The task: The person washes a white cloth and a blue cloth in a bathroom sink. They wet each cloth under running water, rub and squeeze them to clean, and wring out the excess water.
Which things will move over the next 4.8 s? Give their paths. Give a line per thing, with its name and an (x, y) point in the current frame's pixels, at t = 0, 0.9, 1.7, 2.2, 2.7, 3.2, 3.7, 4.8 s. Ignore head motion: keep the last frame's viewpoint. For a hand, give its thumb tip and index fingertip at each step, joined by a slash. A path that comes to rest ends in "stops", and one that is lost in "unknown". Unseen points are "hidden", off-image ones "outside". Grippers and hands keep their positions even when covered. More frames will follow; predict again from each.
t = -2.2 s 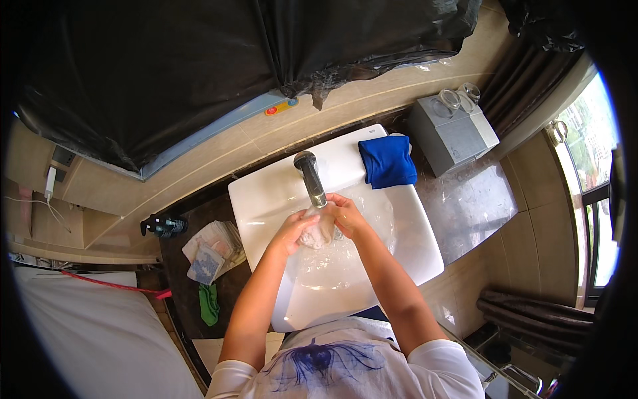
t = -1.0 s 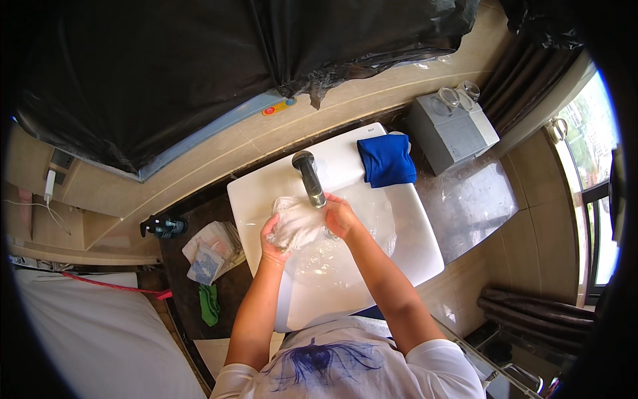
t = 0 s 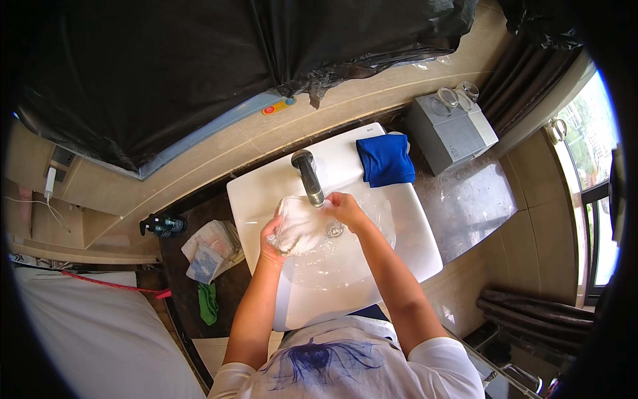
white cloth: (300, 223) (320, 223) (328, 211) (333, 207) (323, 228) (329, 209) (332, 206) (329, 211)
left hand: (280, 217)/(294, 205) (311, 219)/(314, 210) (314, 219)/(318, 213) (312, 214)/(313, 202) (313, 218)/(319, 200) (314, 220)/(316, 208) (312, 208)/(312, 196) (336, 226)/(331, 209)
right hand: (323, 212)/(322, 205) (333, 192)/(330, 195) (344, 183)/(342, 182) (346, 190)/(349, 180) (324, 222)/(333, 209) (340, 189)/(339, 192) (341, 187)/(340, 186) (335, 191)/(344, 193)

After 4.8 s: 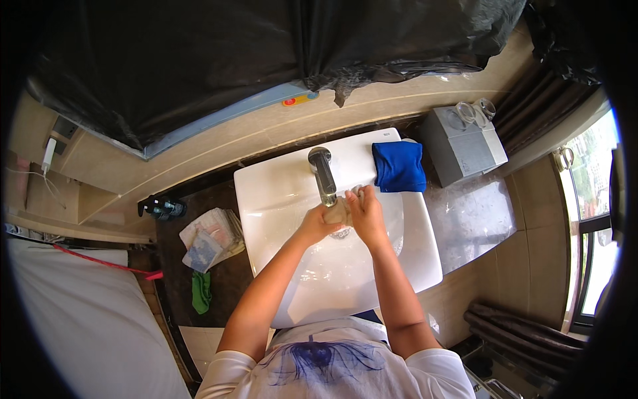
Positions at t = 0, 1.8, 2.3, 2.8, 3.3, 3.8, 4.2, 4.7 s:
white cloth: (338, 211) (332, 212) (326, 210) (331, 213) (332, 214) (331, 213) (332, 215) (333, 232)
left hand: (342, 227)/(339, 209) (324, 192)/(328, 194) (300, 192)/(313, 194) (320, 199)/(318, 195) (322, 195)/(326, 195) (330, 208)/(323, 197) (322, 206)/(313, 201) (318, 230)/(327, 232)
right hand: (348, 192)/(356, 196) (345, 189)/(342, 198) (345, 194)/(339, 196) (348, 187)/(342, 196) (344, 186)/(343, 200) (332, 187)/(336, 176) (341, 191)/(337, 184) (345, 210)/(332, 218)

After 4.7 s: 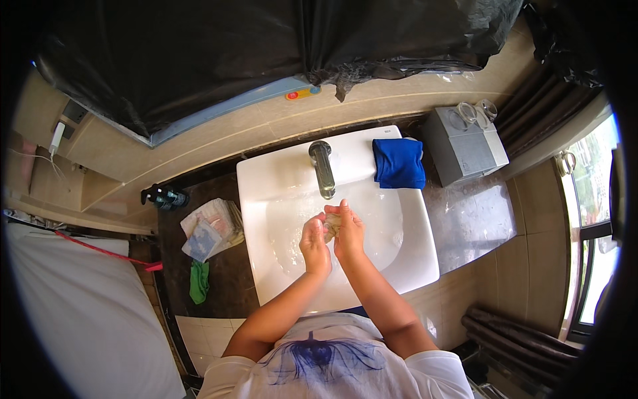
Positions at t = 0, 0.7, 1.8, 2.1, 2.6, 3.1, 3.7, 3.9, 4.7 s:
white cloth: (331, 224) hidden (347, 239) (338, 243) hidden hidden (327, 275) (313, 285) (275, 307)
left hand: (316, 221)/(324, 224) (336, 235)/(335, 242) (340, 233)/(336, 226) (317, 228)/(323, 224) (318, 240)/(325, 235) (314, 249)/(321, 245) (320, 282)/(320, 263) (305, 294)/(304, 283) (257, 312)/(251, 303)
right hand: (343, 203)/(331, 210) (306, 252)/(315, 261) (350, 217)/(337, 229) (343, 221)/(349, 233) (331, 253)/(337, 254) (328, 256)/(332, 256) (335, 260)/(336, 257) (322, 266)/(323, 265) (314, 308)/(316, 306)

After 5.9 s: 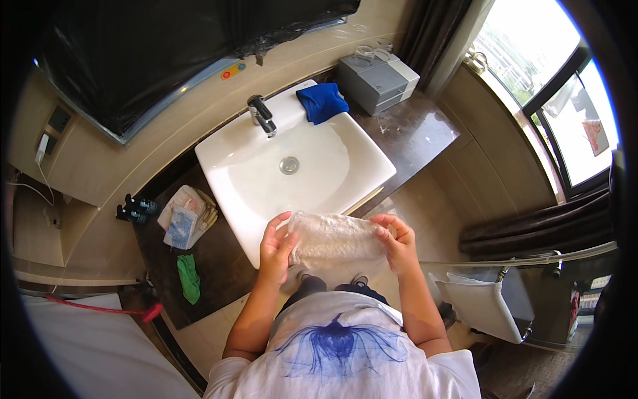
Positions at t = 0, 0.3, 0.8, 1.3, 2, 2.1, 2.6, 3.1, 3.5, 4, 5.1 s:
white cloth: (336, 239) (360, 233) (391, 252) (401, 232) (414, 245) (415, 242) (426, 251) (421, 247) (424, 247) (403, 252) (415, 245)
left hand: (294, 233)/(289, 215) (305, 227)/(304, 215) (353, 247)/(353, 252) (360, 243)/(355, 238) (400, 247)/(398, 238) (409, 250)/(406, 241) (406, 262)/(402, 253) (389, 257)/(386, 248) (373, 251)/(374, 246) (376, 242)/(375, 234) (370, 251)/(367, 247)
right hand: (376, 232)/(374, 220) (407, 235)/(404, 221) (438, 234)/(431, 222) (447, 234)/(444, 226) (430, 239)/(430, 225) (417, 248)/(416, 233) (444, 235)/(438, 237) (454, 232)/(450, 226) (469, 228)/(466, 223) (435, 243)/(440, 230) (458, 230)/(452, 228)

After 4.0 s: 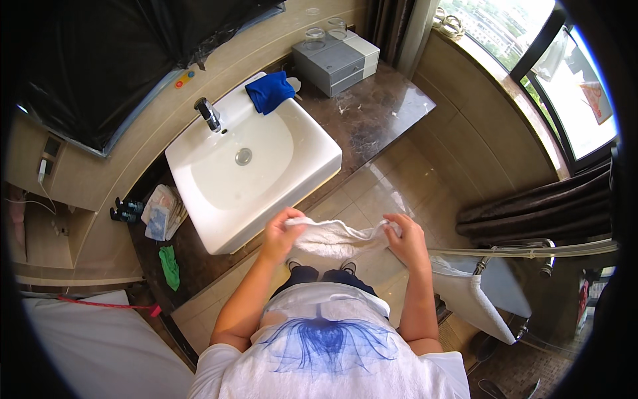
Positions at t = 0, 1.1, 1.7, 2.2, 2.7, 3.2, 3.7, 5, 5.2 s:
white cloth: (339, 237) (352, 231) (352, 224) (356, 243) (365, 241) (374, 236) (368, 235) (359, 238) (369, 236)
left hand: (303, 227)/(303, 218) (307, 236)/(306, 233) (292, 219)/(294, 216) (344, 236)/(347, 230) (348, 253)/(346, 239) (332, 253)/(331, 248) (306, 233)/(306, 232) (365, 250)/(367, 217) (351, 228)/(350, 219)
right hand: (383, 228)/(390, 212) (400, 213)/(393, 211) (413, 210)/(409, 210) (356, 237)/(354, 220) (373, 223)/(371, 223) (416, 211)/(411, 209) (440, 208)/(432, 205) (368, 231)/(363, 228) (391, 229)/(394, 209)

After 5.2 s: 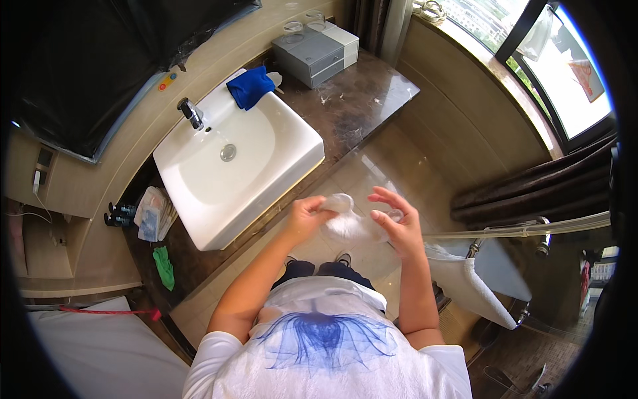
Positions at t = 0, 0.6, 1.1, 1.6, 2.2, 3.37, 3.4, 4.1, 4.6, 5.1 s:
white cloth: (352, 221) (344, 208) (352, 215) (364, 221) (390, 232) (382, 227) (386, 229) (447, 279) (469, 285) (485, 286)
left hand: (334, 214)/(333, 206) (292, 206)/(297, 203) (294, 210)/(296, 207) (345, 225)/(342, 205) (404, 206)/(403, 212) (351, 206)/(345, 187) (363, 221)/(361, 194) (455, 281)/(443, 276) (471, 251)/(463, 255) (479, 250)/(477, 245)
right hand: (373, 213)/(375, 192) (401, 201)/(405, 184) (407, 200)/(418, 181) (382, 216)/(387, 196) (397, 246)/(399, 243) (425, 231)/(419, 241) (417, 234)/(411, 241) (438, 286)/(444, 279) (480, 318)/(475, 313) (516, 300)/(514, 301)

